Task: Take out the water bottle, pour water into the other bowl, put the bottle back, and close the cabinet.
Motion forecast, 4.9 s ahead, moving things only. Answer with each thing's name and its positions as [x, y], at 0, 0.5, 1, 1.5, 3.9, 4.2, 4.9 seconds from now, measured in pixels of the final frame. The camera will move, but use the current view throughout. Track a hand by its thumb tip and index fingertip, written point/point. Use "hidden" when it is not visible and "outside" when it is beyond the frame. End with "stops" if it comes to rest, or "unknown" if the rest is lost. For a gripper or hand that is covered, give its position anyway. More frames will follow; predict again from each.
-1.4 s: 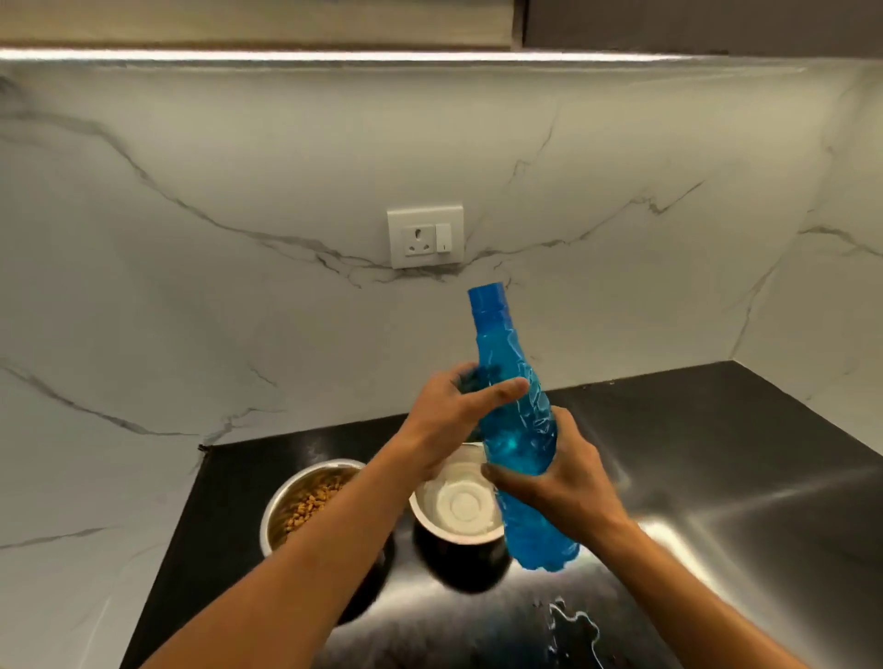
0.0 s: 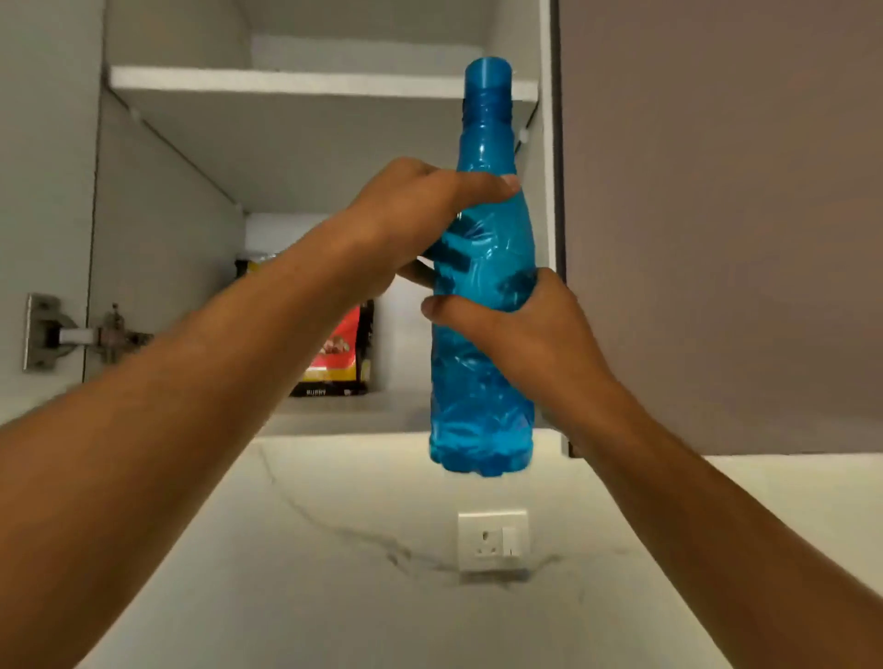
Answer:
blue plastic water bottle: [484, 273] [469, 277] [469, 298] [465, 311] [466, 303] hidden hidden
mauve cabinet door: [41, 193] [41, 193] [41, 193] [41, 193] hidden hidden [308, 219]
left hand: [521, 178]/[492, 199] [487, 219]/[467, 218] [484, 310]/[455, 276] [464, 340]/[452, 313] unknown
right hand: [430, 301]/[471, 273] [430, 285]/[477, 272] [448, 322]/[485, 314] [451, 337]/[471, 334] unknown

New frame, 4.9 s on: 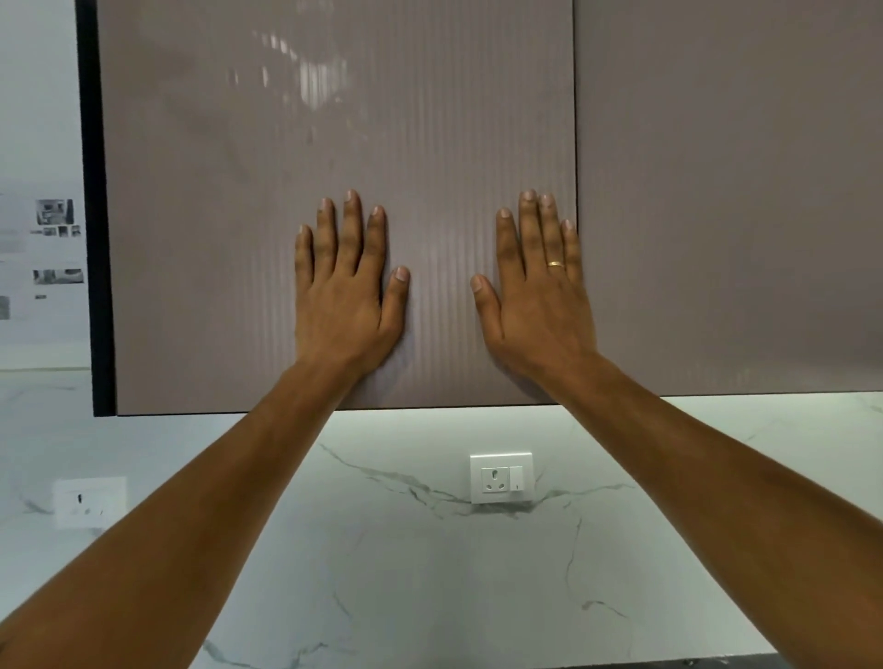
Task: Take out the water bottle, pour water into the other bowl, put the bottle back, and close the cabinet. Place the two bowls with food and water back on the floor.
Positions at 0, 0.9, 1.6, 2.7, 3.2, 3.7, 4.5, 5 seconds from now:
mauve cabinet door: [338, 193] [398, 395] hidden hidden hidden hidden hidden hidden
left hand: [401, 267]/[369, 205] [361, 506]/[347, 449] outside outside outside outside outside outside
right hand: [479, 272]/[513, 203] [516, 476]/[548, 422] outside outside outside outside outside outside

